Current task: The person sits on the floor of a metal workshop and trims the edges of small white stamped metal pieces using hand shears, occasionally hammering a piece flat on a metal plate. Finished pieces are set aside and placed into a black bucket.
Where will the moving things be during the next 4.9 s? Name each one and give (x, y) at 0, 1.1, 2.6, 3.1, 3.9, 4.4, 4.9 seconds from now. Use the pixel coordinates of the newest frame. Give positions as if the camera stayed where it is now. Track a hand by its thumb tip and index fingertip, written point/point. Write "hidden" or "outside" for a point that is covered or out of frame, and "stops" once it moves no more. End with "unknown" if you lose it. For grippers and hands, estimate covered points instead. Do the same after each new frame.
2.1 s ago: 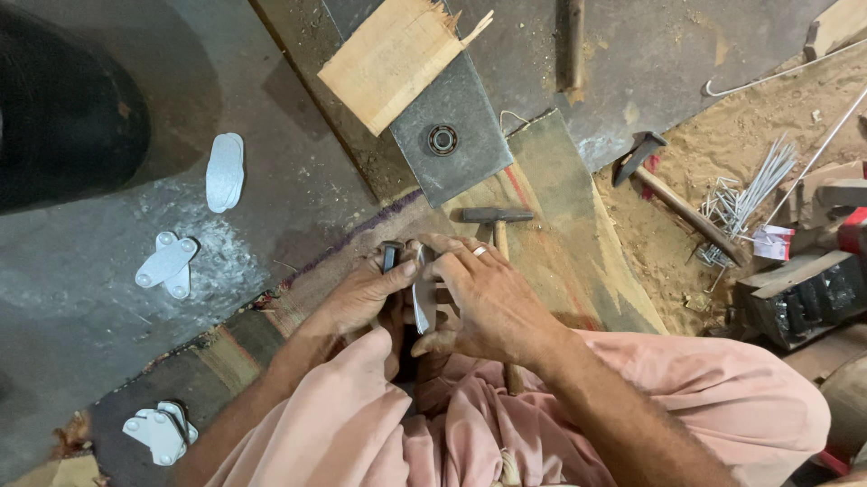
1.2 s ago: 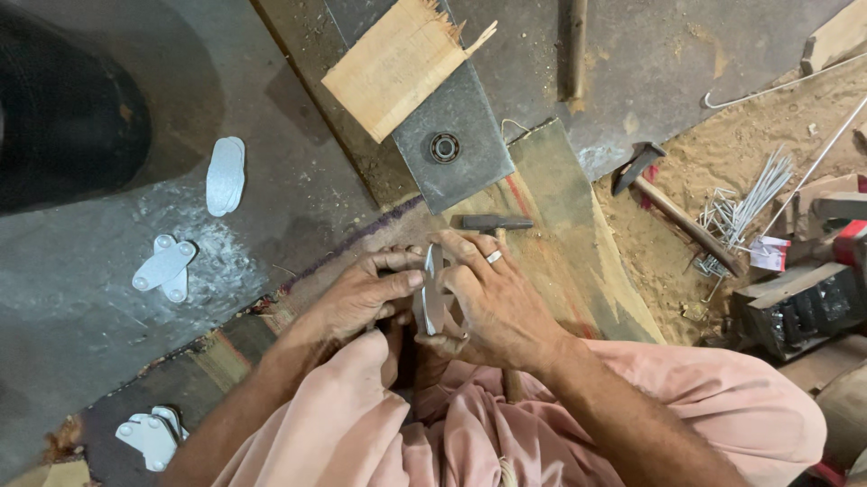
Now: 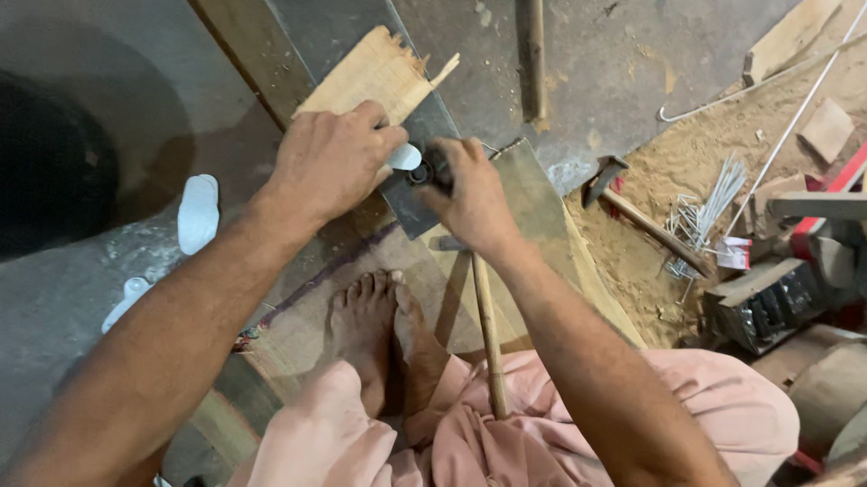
steel hammer with light wooden handle: (484, 298) (484, 298) (484, 298) (516, 283) outside outside outside
dark steel punch: hidden hidden (399, 143) (417, 146) (414, 140) (416, 145) (418, 150)
stack of white oval metal plates: (400, 157) (413, 173) (388, 150) (380, 131) stops
left hand: (386, 159)/(393, 143) (393, 156)/(399, 152) (417, 159)/(416, 140) (433, 164)/(430, 146) (430, 155)/(428, 138) (428, 161)/(425, 142) (431, 162)/(427, 141)
right hand: (427, 187)/(432, 140) (425, 164)/(426, 154) (445, 168)/(465, 163) (519, 324)/(535, 324) (670, 300)/(647, 287) (659, 309)/(630, 292) (609, 283)/(594, 268)

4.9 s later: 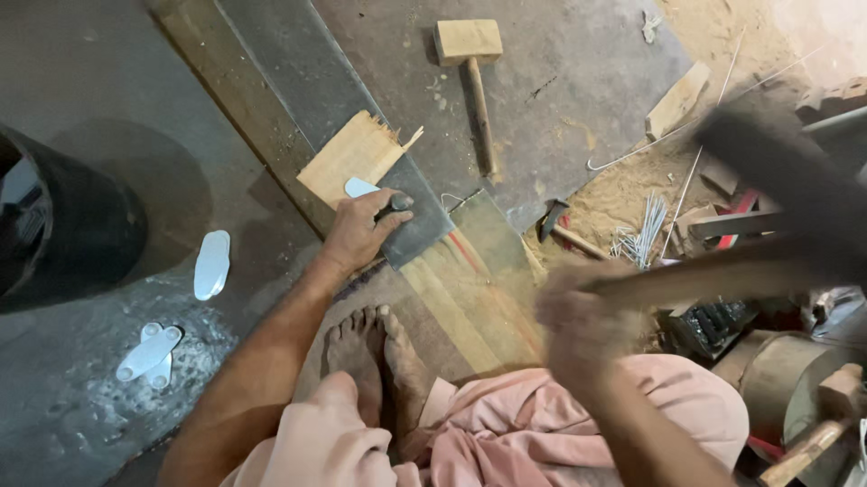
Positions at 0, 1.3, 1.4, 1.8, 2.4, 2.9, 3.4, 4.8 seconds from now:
steel hammer with light wooden handle: (732, 271) (479, 252) (441, 245) (500, 217) (474, 250) (723, 165) (520, 231) (470, 331)
dark steel punch: (397, 204) (362, 178) (362, 179) (372, 189) (372, 189) (398, 208) (368, 180) (352, 241)
stack of white oval metal plates: (364, 191) (381, 206) (380, 208) (387, 213) (385, 210) (365, 191) (385, 210) (400, 237)
left hand: (408, 213)/(404, 197) (371, 172)/(377, 169) (372, 174)/(377, 171) (391, 193)/(392, 187) (391, 191)/(392, 188) (410, 217)/(407, 202) (379, 172)/(391, 174) (391, 235)/(385, 236)
right hand: (555, 284)/(544, 277) (483, 279)/(498, 269) (469, 285)/(490, 281) (499, 255)/(508, 264) (477, 297)/(490, 290) (630, 277)/(607, 274) (508, 281)/(516, 276) (416, 263)/(434, 228)

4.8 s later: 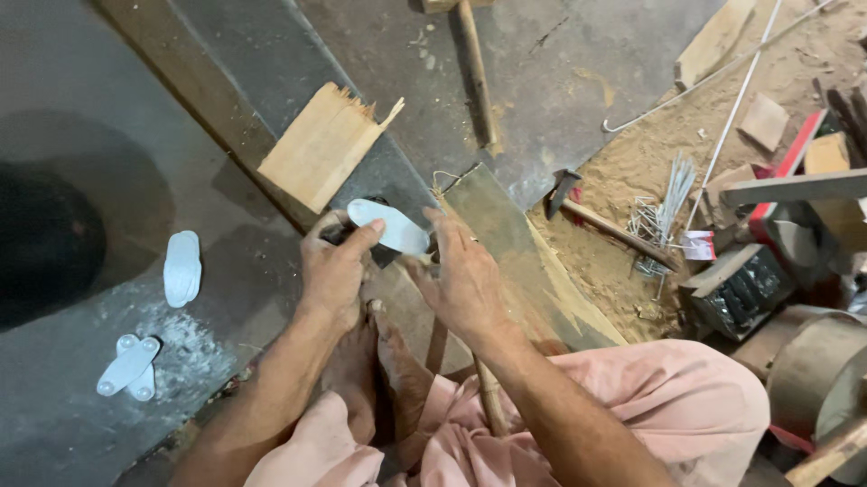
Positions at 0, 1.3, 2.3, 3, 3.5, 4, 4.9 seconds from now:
steel hammer with light wooden handle: (488, 386) (488, 386) (488, 386) (479, 297) (455, 197) (494, 173) (530, 146)
dark steel punch: (335, 233) (260, 192) (336, 174) (374, 185) (379, 181) (375, 180) (360, 173)
stack of white oval metal plates: (387, 226) (353, 190) (366, 206) (343, 171) (345, 165) (344, 167) (352, 176)
left hand: (378, 223)/(371, 225) (274, 175)/(257, 161) (354, 184)/(352, 166) (389, 199)/(387, 181) (392, 190)/(389, 174) (386, 188)/(386, 171) (385, 191)/(383, 177)
right hand: (407, 254)/(424, 215) (367, 188)/(366, 179) (388, 183)/(387, 177) (503, 344)/(515, 339) (495, 243)/(521, 246) (523, 252)/(536, 251) (541, 253)/(545, 255)

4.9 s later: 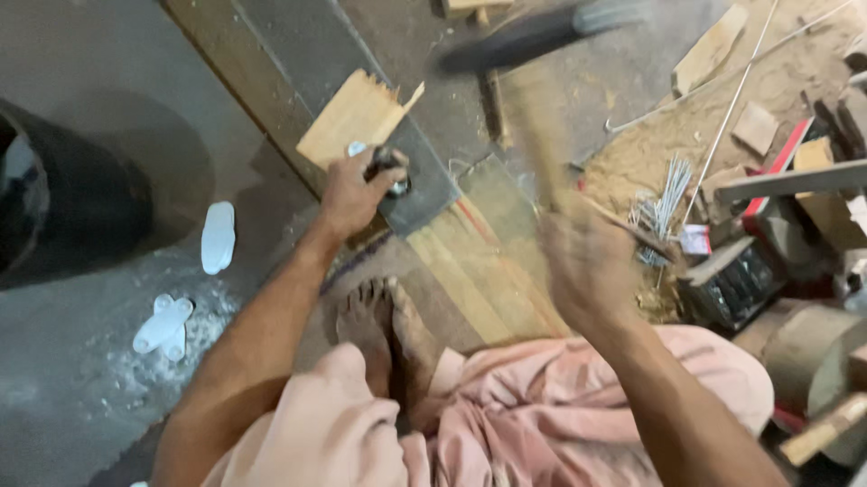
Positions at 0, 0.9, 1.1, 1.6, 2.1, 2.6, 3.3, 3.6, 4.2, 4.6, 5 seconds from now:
steel hammer with light wooden handle: (542, 122) (490, 220) (464, 197) (465, 190) (471, 207) (499, 165) (483, 270) (466, 253) stops
dark steel punch: (381, 161) (357, 150) (359, 153) (371, 164) (393, 178) (354, 168) (175, 317) (136, 352) (210, 233) (305, 267) hidden
stack of white oval metal plates: (374, 164) (389, 175) (389, 176) (382, 169) (370, 156) (390, 177) (193, 291) (160, 329) (162, 314) stops
stack of white oval metal plates: (218, 237) (218, 237) (218, 237) (218, 237) (218, 237) (218, 237) (218, 237) (218, 237) (232, 235) (341, 250) (376, 257)
small dark metal socket: hidden hidden hidden hidden hidden hidden hidden hidden (547, 311) (452, 283) (400, 295)
left hand: (403, 178)/(402, 166) (361, 140)/(375, 138) (360, 146)/(375, 144) (391, 171)/(395, 162) (401, 181)/(400, 166) (384, 172)/(384, 166) (208, 285)/(195, 280) (164, 326)/(143, 329) (241, 239)/(216, 231) (336, 260)/(329, 252) (373, 262)/(380, 253)
right hand: (549, 229)/(552, 232) (488, 253)/(511, 248) (481, 254)/(505, 255) (486, 253)/(506, 254) (504, 258)/(515, 265) (509, 237)/(511, 240) (524, 314)/(529, 318) (535, 310)/(544, 307) (535, 309)/(538, 305) (436, 294)/(442, 264) (387, 319)/(398, 277)

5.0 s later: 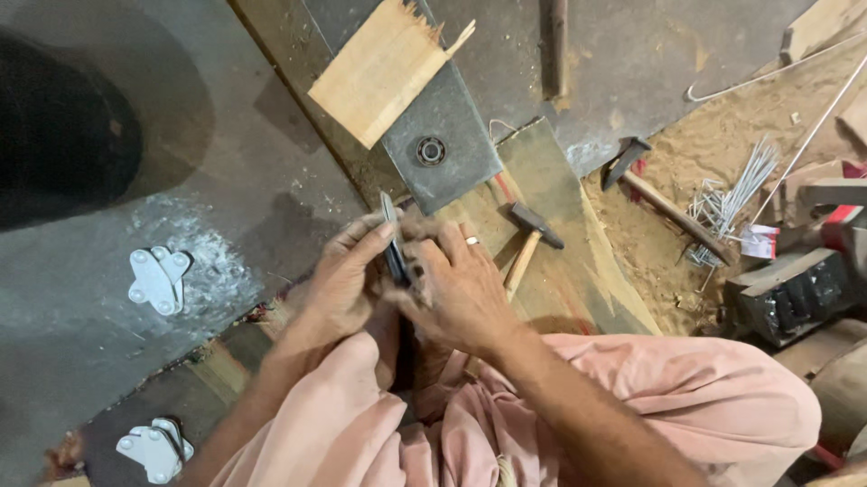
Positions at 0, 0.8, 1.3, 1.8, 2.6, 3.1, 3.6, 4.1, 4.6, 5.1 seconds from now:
dark steel punch: hidden hidden hidden (365, 295) hidden hidden hidden (383, 75) (419, 111) (429, 118)
stack of white oval metal plates: (393, 238) (410, 299) (417, 307) (398, 258) (429, 140) (433, 152) (434, 151) (420, 137) (411, 132) (393, 115)
small dark metal socket: (416, 272) (431, 295) (440, 309) hidden hidden (467, 140) (463, 139) (467, 130) (468, 127) hidden
left hand: (389, 231)/(398, 220) (408, 281)/(424, 273) (416, 290)/(429, 281) (396, 253)/(401, 236) (408, 139)/(418, 121) (415, 134)/(418, 132) (413, 135)/(417, 132) (390, 77)/(391, 45) (438, 133)/(441, 114) (441, 140)/(445, 123)
right hand: (399, 295)/(415, 251) (420, 356)/(424, 285) (428, 357)/(434, 302) (408, 320)/(419, 236) (461, 153)/(443, 127) (448, 146)/(452, 136) (447, 145)/(454, 137) (447, 144)/(460, 140) (454, 143)/(468, 137) (513, 286)/(508, 297)

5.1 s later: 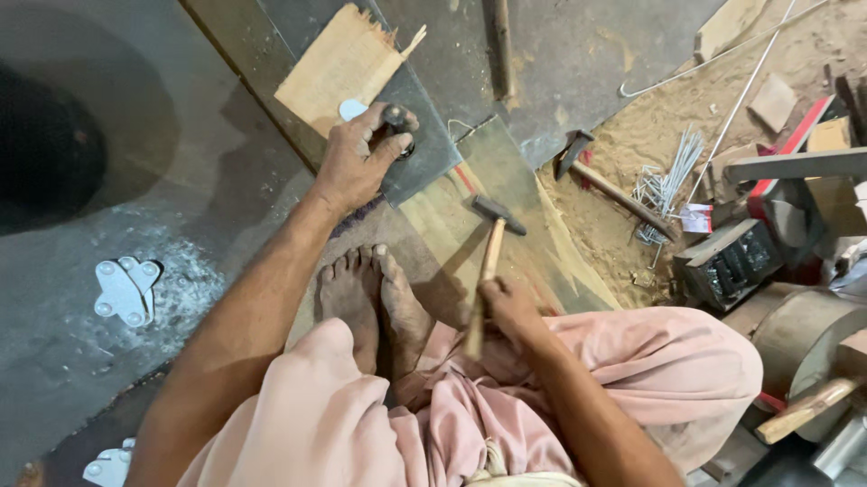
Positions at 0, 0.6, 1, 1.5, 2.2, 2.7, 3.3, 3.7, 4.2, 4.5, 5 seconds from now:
steel hammer with light wooden handle: (490, 260) (558, 165) (556, 142) (494, 184) (822, 66) outside (503, 183) (563, 194) (458, 178) (516, 142) (514, 164)
dark steel punch: (392, 120) (401, 122) (381, 110) (389, 120) (387, 114) (391, 119) (400, 137) (399, 140) (353, 111) (352, 112) hidden
stack of white oval metal plates: (358, 114) (363, 113) (381, 127) (361, 114) (377, 122) (360, 111) (363, 115) (362, 115) (387, 139) (388, 140) (389, 150)
left hand: (404, 141)/(407, 124) (412, 134)/(414, 119) (397, 117)/(400, 107) (408, 130)/(408, 118) (411, 130)/(409, 117) (413, 135)/(408, 122) (413, 147)/(408, 128) (411, 143)/(405, 129) (355, 99)/(367, 95) (374, 98)/(378, 101) (377, 132)/(380, 131)
right hand: (484, 280)/(481, 292) (559, 247)/(567, 250) (540, 228)/(549, 229) (510, 242)/(525, 249) (613, 235)/(598, 243) (622, 239)/(607, 239) (519, 231)/(519, 221) (539, 235)/(546, 240) (480, 237)/(502, 235) (505, 203)/(512, 207) (486, 219)/(487, 220)

